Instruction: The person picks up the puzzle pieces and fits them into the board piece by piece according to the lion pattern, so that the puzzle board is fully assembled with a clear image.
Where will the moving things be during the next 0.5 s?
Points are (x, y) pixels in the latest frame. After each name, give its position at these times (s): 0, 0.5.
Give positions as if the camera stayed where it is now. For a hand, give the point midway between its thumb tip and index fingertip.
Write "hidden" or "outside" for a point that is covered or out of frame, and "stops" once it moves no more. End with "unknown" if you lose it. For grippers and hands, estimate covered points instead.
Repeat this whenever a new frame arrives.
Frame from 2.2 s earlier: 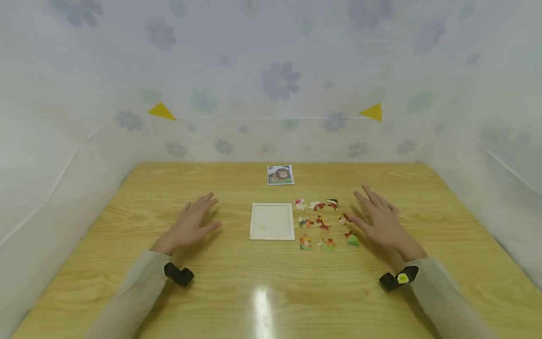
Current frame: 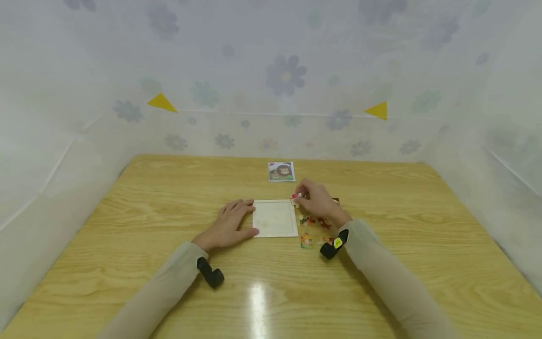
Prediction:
white puzzle piece with pink mark: (296, 198) (279, 203)
right hand: (297, 197) (281, 203)

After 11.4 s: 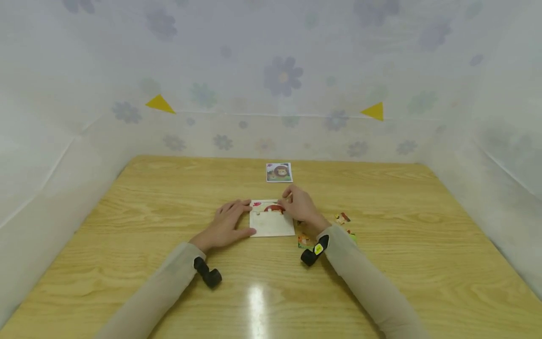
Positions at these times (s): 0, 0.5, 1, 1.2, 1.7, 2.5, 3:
puzzle piece with green and orange patches: hidden (304, 221) (302, 220) (302, 220) (298, 212) (271, 211) (260, 213)
right hand: (284, 200) (295, 211) (302, 220) (302, 222) (300, 215) (271, 210) (262, 212)

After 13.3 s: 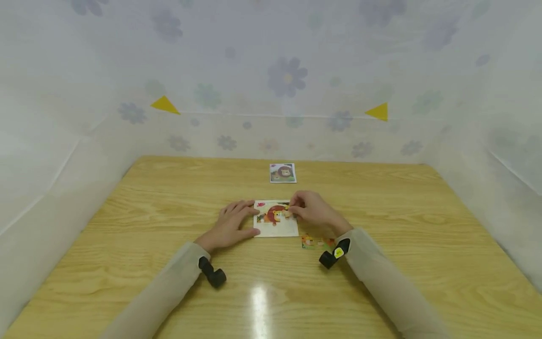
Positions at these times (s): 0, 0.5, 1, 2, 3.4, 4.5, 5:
orange and light green puzzle piece: (307, 241) (307, 241) (307, 241) (307, 241) (306, 229) (269, 223) (264, 225)
right hand: (292, 209) (286, 213) (286, 210) (308, 245) (305, 234) (267, 223) (263, 222)

